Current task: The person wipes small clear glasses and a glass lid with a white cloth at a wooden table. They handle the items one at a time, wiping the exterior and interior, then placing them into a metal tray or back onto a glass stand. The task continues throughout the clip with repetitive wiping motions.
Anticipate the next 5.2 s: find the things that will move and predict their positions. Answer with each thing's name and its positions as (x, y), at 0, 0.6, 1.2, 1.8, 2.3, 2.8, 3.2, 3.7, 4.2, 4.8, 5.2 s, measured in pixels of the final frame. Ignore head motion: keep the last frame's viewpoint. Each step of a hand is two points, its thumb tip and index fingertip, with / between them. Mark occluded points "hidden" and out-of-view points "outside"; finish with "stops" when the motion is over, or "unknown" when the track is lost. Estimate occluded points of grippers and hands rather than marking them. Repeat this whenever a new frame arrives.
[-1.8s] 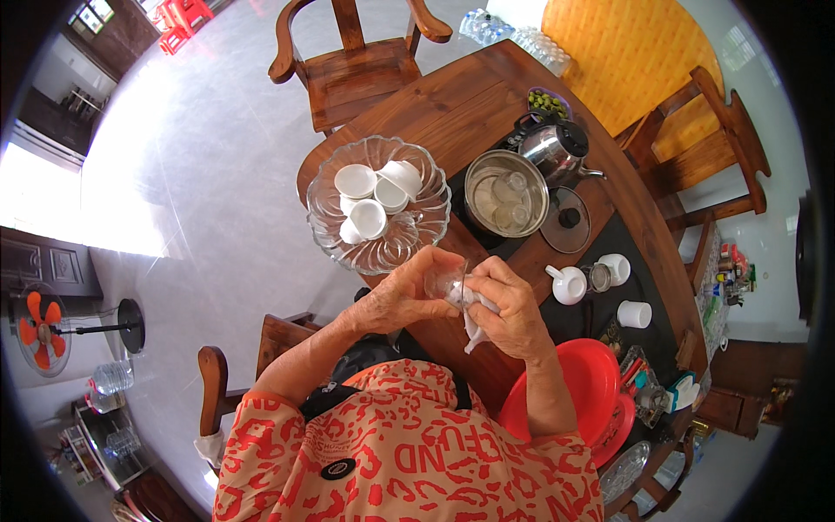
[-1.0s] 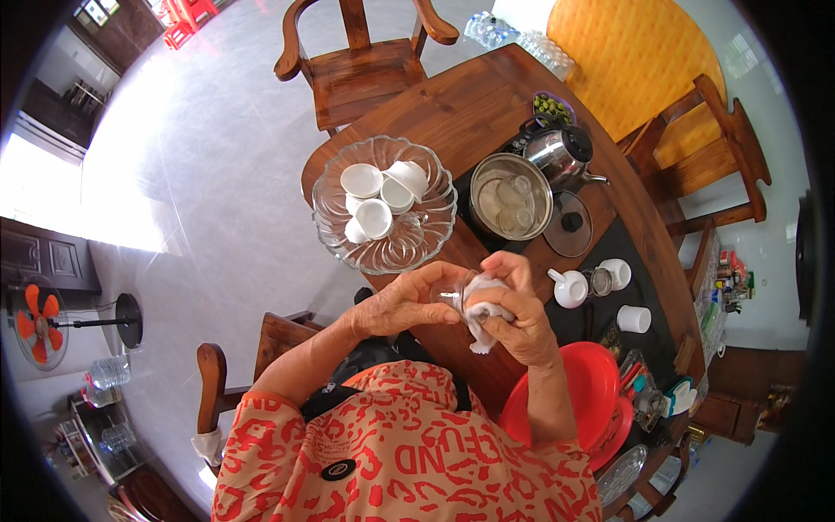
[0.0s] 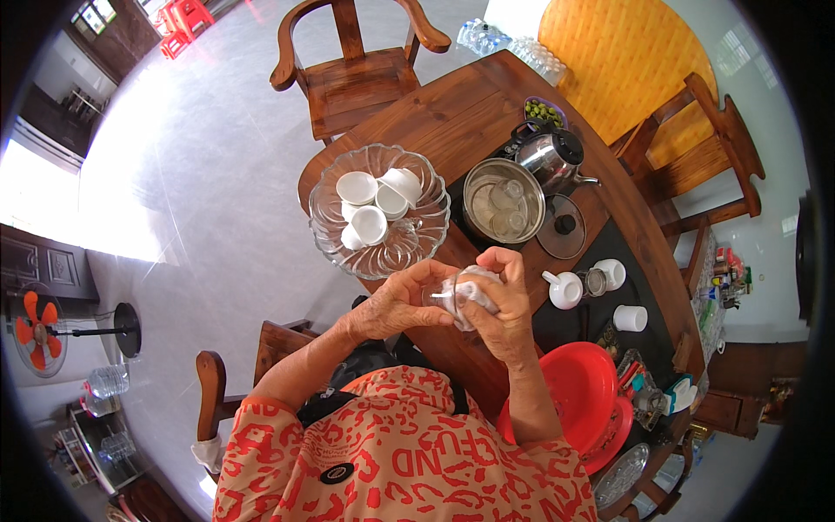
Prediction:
white cloth: (470, 295) (479, 316) (480, 265) (475, 261) (460, 277) (459, 282) (460, 268) (462, 275) (449, 288) (446, 275) (452, 273)
small clear glass: (441, 296) (442, 296) (463, 281) (460, 270) (453, 273) (459, 282) (456, 268) (452, 258) (449, 256) (457, 248) (446, 262)
left hand: (450, 321)/(462, 276) (451, 314)/(465, 268) (455, 295)/(457, 297) (447, 288)/(456, 286) (443, 303)/(449, 299) (446, 305)/(454, 304) (430, 275)/(443, 275) (434, 259)/(443, 246) (433, 258)/(447, 254) (424, 246)/(454, 243) (429, 261)/(452, 262)
right hand: (455, 305)/(458, 282) (483, 322)/(474, 300) (485, 266)/(489, 242) (479, 261)/(480, 239) (475, 268)/(466, 252) (468, 282)/(470, 254) (485, 267)/(475, 243) (469, 281)/(483, 246) (459, 295)/(468, 267) (452, 290)/(450, 274) (463, 291)/(466, 264)

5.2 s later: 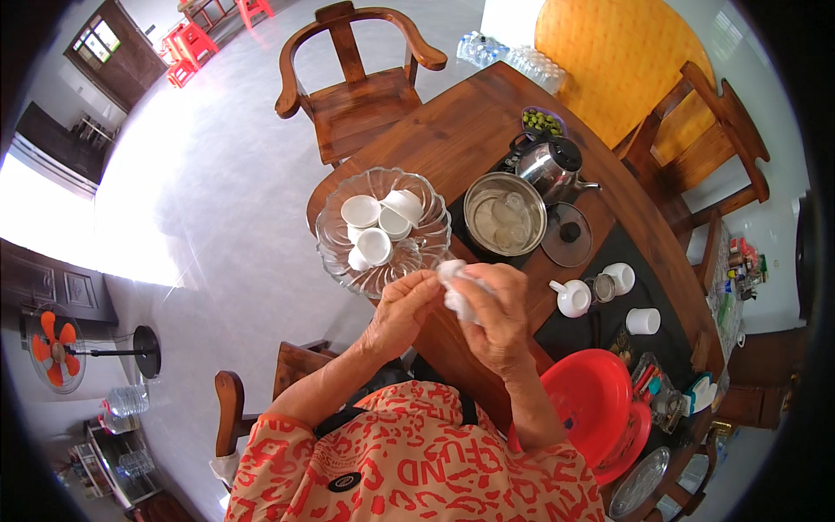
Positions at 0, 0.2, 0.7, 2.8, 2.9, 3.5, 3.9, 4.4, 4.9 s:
white cloth: (458, 288) (451, 296) (464, 296) (469, 352) stops
small clear glass: (446, 278) (444, 288) (452, 277) (503, 221) (503, 221) hidden hidden hidden hidden
small clear glass: hidden hidden hidden (501, 220) (501, 220) (486, 248) (417, 248) (395, 240) (373, 237)
left hand: (429, 278)/(452, 278) (435, 293)/(446, 299) (421, 270)/(442, 279) (462, 304)/(469, 291) (463, 306)/(470, 293) (448, 331)/(458, 316) (397, 296)/(394, 284) (392, 270)/(379, 224) (370, 255)/(367, 208)
right hand: (463, 306)/(462, 279) (457, 306)/(452, 276) (474, 291)/(467, 276) (484, 238)/(490, 215) (484, 238)/(490, 216) (464, 253)/(468, 241) (417, 255)/(423, 257) (414, 236)/(416, 232) (395, 230)/(392, 214)

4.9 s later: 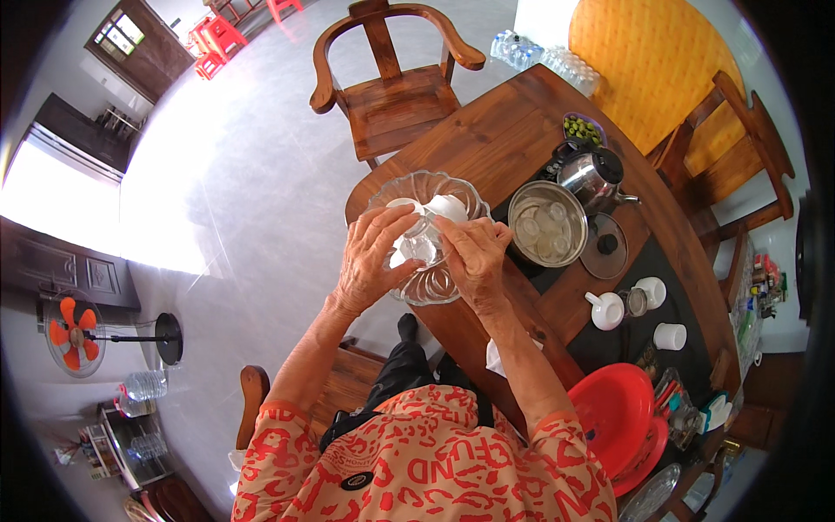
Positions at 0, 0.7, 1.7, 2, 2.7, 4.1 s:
white cloth: (497, 356) (508, 338) (469, 334) (477, 302) (486, 291) (476, 312)
small clear glass: (420, 244) (442, 263) (465, 297) (465, 292) (468, 290) (471, 297)
left hand: (415, 262)/(416, 215) (421, 258)/(439, 240) (454, 286)/(471, 279) (457, 276)/(473, 276) (449, 266)/(469, 266) (466, 292)/(475, 284)
right hand: (442, 238)/(440, 222) (494, 360)/(494, 334) (475, 343)/(466, 301) (488, 322)/(468, 293) (494, 313)/(501, 277) (459, 296)/(479, 285)

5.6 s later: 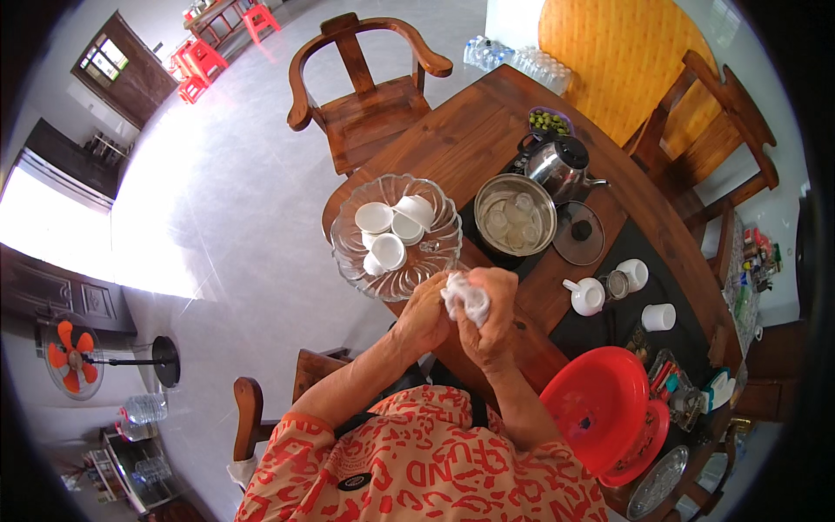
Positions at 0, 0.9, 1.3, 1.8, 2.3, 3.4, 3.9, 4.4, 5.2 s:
white cloth: (466, 298) (484, 271) (490, 261) (471, 259) (482, 261) (486, 266) (466, 260) (492, 275) (477, 277)
small clear glass: (454, 298) (474, 301) (489, 300) (474, 283) (474, 282) (476, 281) (456, 255) (456, 257) (470, 288)
left hand: (451, 274)/(466, 275) (452, 285)/(471, 283) (455, 303)/(462, 298) (456, 295)/(467, 292) (448, 288)/(459, 284) (459, 294)/(471, 292) (439, 258)/(469, 248) (429, 263)/(447, 267) (453, 295)/(470, 302)
right hand: (453, 294)/(468, 277) (471, 271)/(482, 248) (477, 258)/(482, 241) (467, 280)/(471, 249) (493, 270)/(481, 248) (499, 257)/(483, 249) (457, 285)/(455, 259) (487, 297)/(494, 272) (479, 288)/(475, 265)

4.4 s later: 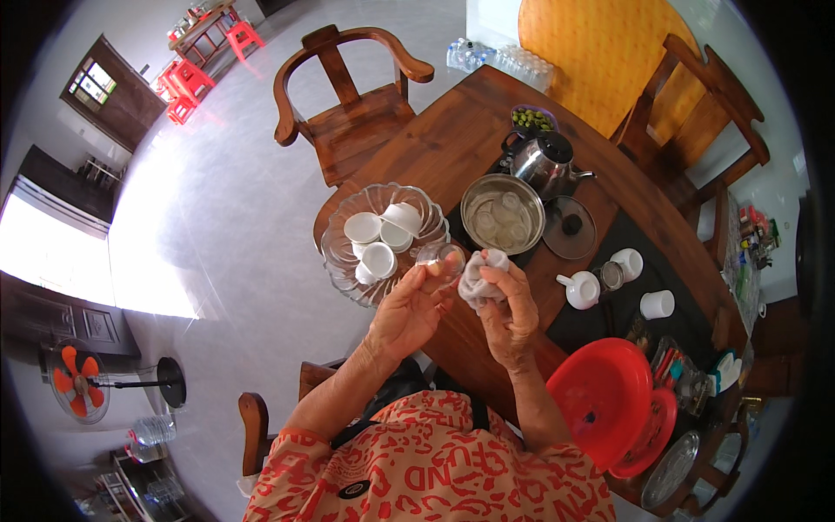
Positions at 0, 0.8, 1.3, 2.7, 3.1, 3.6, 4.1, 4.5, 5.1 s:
white cloth: (481, 277) (466, 280) (471, 276) (490, 328) stops
small clear glass: (444, 261) (459, 291) (454, 273) (487, 291) (519, 228) (501, 226) hidden hidden hidden
left hand: (417, 269)/(435, 271) (443, 299)/(460, 304) (427, 279)/(447, 278) (469, 299)/(484, 293) (474, 306)/(479, 261) (474, 289)/(475, 245) (473, 286)/(472, 244) (484, 308)/(501, 278) (479, 245)/(484, 250)
right hand: (478, 298)/(481, 273) (467, 290)/(462, 268) (477, 281)/(475, 251) (482, 311)/(501, 283) (509, 239)/(528, 212) (483, 241)/(494, 215) (480, 246)/(491, 221) (529, 305)/(541, 293) (525, 315)/(537, 297)

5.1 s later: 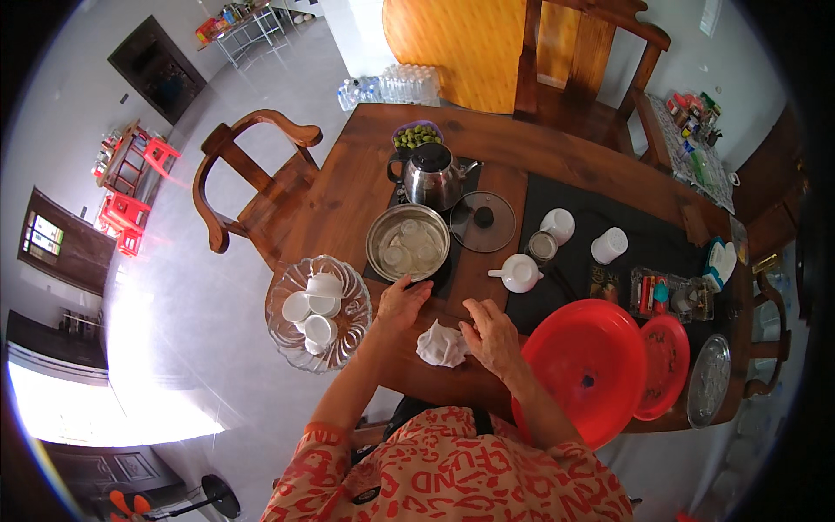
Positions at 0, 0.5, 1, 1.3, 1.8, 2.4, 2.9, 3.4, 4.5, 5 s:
white cloth: (442, 345) (442, 345) (442, 345) (442, 345) (438, 345) (323, 357) (352, 310) (360, 304) (376, 306) (343, 315)
glass lid with black knob: (483, 221) (483, 221) (485, 225) (459, 239) (362, 303) (366, 331) (376, 355) (360, 351) (382, 348) (372, 347)
left hand: (407, 276)/(416, 276) (409, 281)/(418, 281) (440, 318)/(446, 310) (415, 287)/(415, 266) (345, 317)/(351, 296) (369, 354)/(356, 327) (367, 356)/(358, 323) (354, 359)/(344, 323) (362, 352)/(372, 327) (364, 354)/(367, 326)
right hand: (466, 323)/(468, 303) (485, 236)/(490, 220) (489, 228)/(493, 208) (471, 258)/(467, 228) (443, 357)/(427, 336) (348, 372)/(319, 353) (369, 329)/(352, 303) (385, 313)/(360, 302) (396, 321)/(381, 320) (368, 330)/(350, 327)

